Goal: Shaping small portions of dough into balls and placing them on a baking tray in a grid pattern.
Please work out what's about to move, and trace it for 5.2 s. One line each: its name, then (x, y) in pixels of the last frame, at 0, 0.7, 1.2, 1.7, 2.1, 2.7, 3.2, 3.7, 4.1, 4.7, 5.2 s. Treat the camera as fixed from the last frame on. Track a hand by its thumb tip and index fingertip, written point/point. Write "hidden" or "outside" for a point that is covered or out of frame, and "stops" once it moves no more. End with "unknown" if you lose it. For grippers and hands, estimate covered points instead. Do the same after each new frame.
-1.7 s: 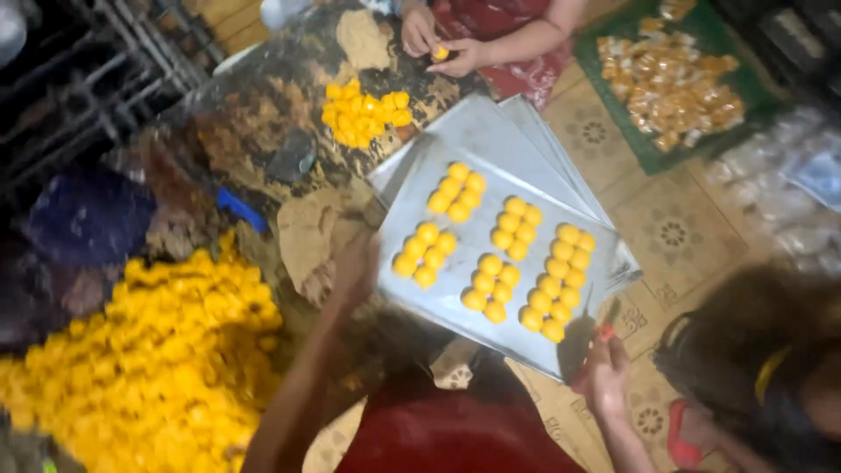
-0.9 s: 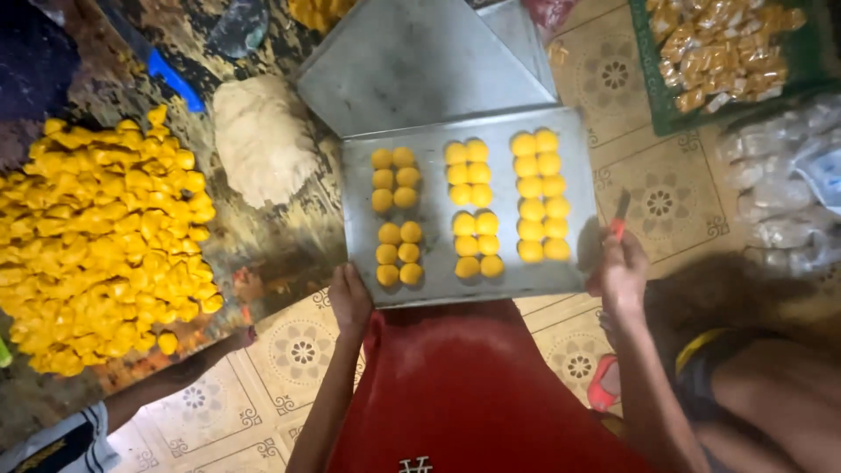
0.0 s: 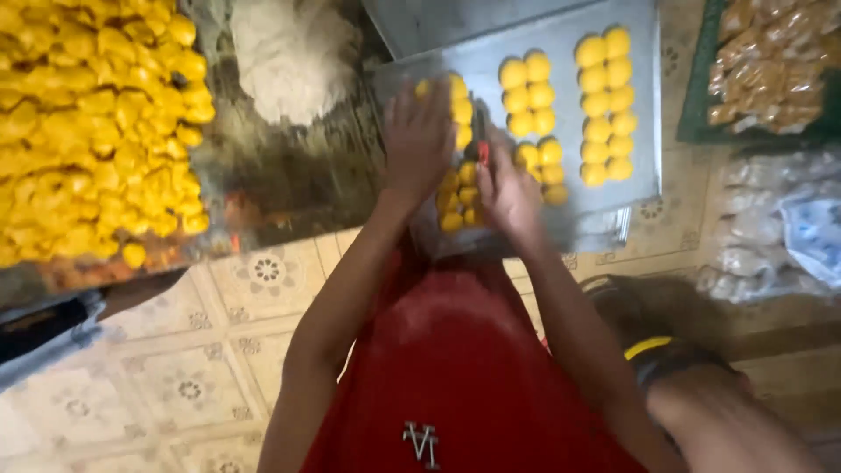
small red-handled knife: (482, 145) (466, 147) (460, 122) (453, 117) (460, 179) (446, 181) (431, 134) (427, 146) (483, 202) (487, 231) (482, 225)
left hand: (453, 126)/(445, 88) (458, 129)/(456, 94) (450, 119)/(447, 88) (445, 122)/(443, 91) (445, 139)/(441, 110) (431, 141)/(427, 112) (425, 137)/(422, 109) (420, 126)/(418, 103) (426, 158)/(421, 129) (480, 220)/(478, 195) (473, 212)/(472, 186)
right hand: (480, 168)/(493, 131) (466, 163)/(462, 131) (459, 146)/(455, 106) (452, 140)/(446, 101) (461, 194)/(458, 161) (448, 194)/(443, 157) (435, 159)/(429, 119) (432, 164)/(426, 123) (480, 229)/(481, 191) (489, 243)/(485, 211) (486, 245)/(476, 222)

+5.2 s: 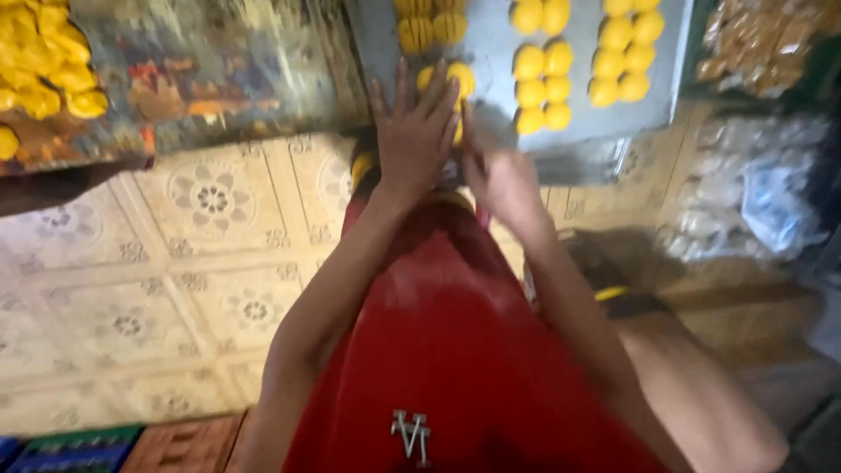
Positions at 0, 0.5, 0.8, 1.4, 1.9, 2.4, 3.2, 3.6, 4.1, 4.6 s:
small red-handled knife: (467, 131) (461, 108) (461, 138) (444, 146) (438, 145) (428, 109) (559, 107) outside (596, 25) outside
left hand: (457, 117)/(458, 82) (454, 118)/(455, 83) (454, 139)/(455, 106) (434, 135)/(434, 101) (429, 122)/(428, 89) (425, 118)/(423, 84) (478, 99)/(482, 57) outside outside outside
right hand: (469, 157)/(460, 128) (459, 144)/(461, 96) (457, 174)/(462, 128) (442, 167)/(444, 119) (439, 161)/(440, 113) (426, 143)/(426, 100) (547, 132)/(555, 112) (589, 16)/outside (595, 52)/outside (582, 22)/outside

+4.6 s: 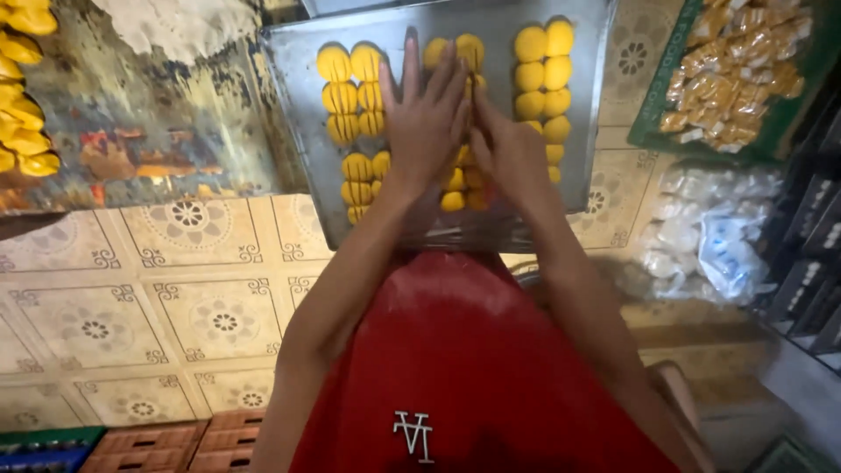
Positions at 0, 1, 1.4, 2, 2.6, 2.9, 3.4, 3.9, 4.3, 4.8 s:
small red-handled knife: (474, 105) (472, 129) (454, 111) (442, 114) (438, 120) (481, 202) (493, 209) (488, 186) (495, 264) (482, 215)
left hand: (469, 98)/(466, 67) (449, 108)/(450, 75) (447, 115)/(444, 81) (438, 110)/(436, 82) (422, 103)/(422, 78) (433, 132)/(435, 103) (488, 194)/(485, 170) (483, 196)/(485, 174) (481, 207)/(482, 186) (479, 205)/(478, 189)
right hand: (475, 140)/(477, 88) (468, 157)/(468, 106) (453, 137)/(454, 89) (443, 143)/(441, 92) (440, 153)/(435, 105) (480, 230)/(480, 186) (497, 232)/(493, 194) (488, 216)/(491, 177) (494, 272)/(490, 232) (482, 234)/(485, 194)

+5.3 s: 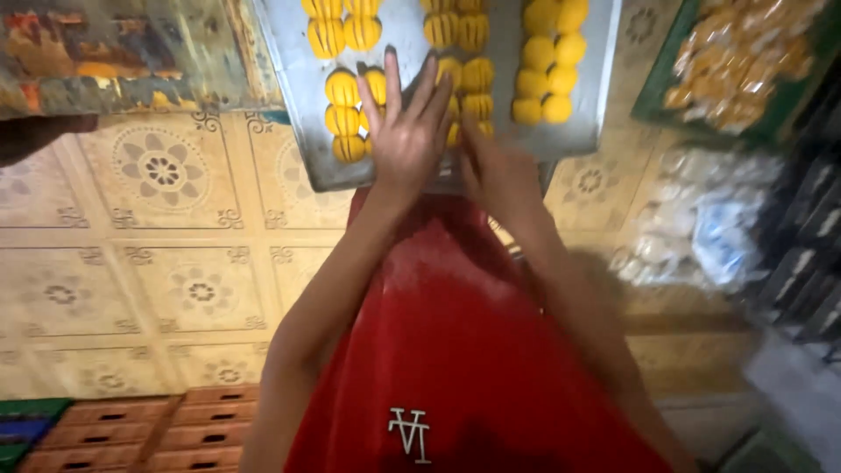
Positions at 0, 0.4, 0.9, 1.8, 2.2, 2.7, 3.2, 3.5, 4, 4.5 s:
small red-handled knife: (463, 134) (474, 160) (456, 154) (551, 128) outside (601, 52) outside outside (589, 16) outside
left hand: (455, 99)/(452, 69) (450, 115)/(450, 91) (447, 122)/(447, 97) (471, 105)/(471, 69) outside outside outside outside outside outside
right hand: (463, 143)/(464, 94) (470, 186)/(468, 135) (458, 181)/(455, 134) (540, 152)/(545, 151) (605, 0)/outside (606, 71)/(605, 8) (598, 17)/outside (609, 32)/outside (589, 48)/outside (562, 16)/outside

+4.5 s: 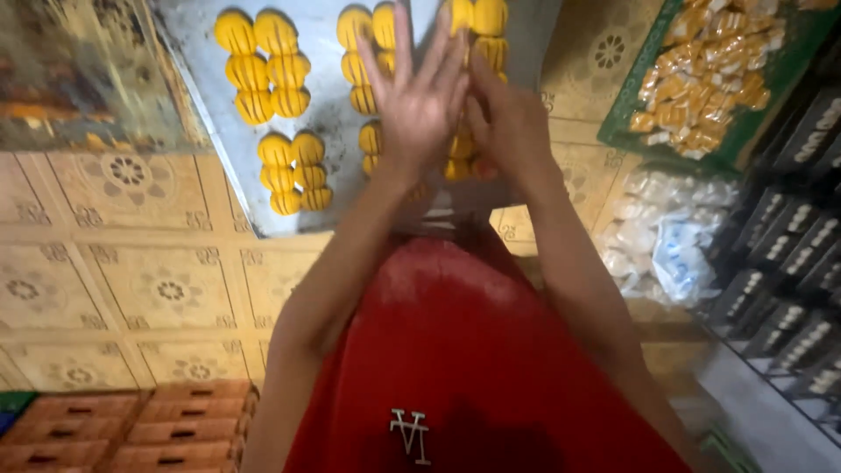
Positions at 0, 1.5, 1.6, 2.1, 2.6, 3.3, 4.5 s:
small red-handled knife: (470, 72) (469, 147) (502, 154) (503, 174) (502, 149) (493, 158) (477, 172)
left hand: (467, 63)/(462, 25) (447, 81)/(446, 47) (448, 94)/(452, 62) (500, 149)/(504, 121) (495, 154)/(498, 122) (489, 148)/(491, 117) (468, 168)/(466, 136)
right hand: (469, 102)/(471, 53) (474, 168)/(469, 123) (498, 189)/(498, 140) (502, 199)/(503, 154) (498, 181)/(503, 135) (491, 182)/(494, 143) (473, 195)/(478, 152)

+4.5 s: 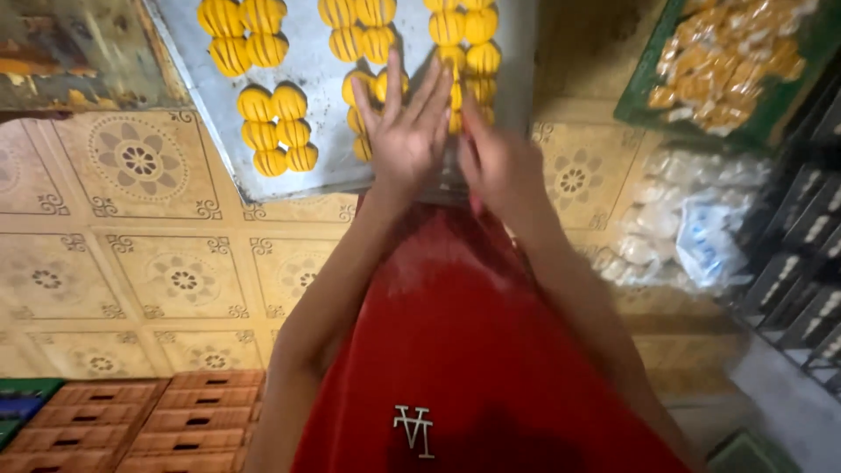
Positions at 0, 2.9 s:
metal baking tray with yellow dough balls: (348, 55) (705, 199)
small red-handled knife: (464, 112) (672, 318)
left hand: (452, 105)/(448, 67) (765, 302)/(739, 277)
right hand: (461, 139)/(463, 86) (669, 320)/(661, 317)

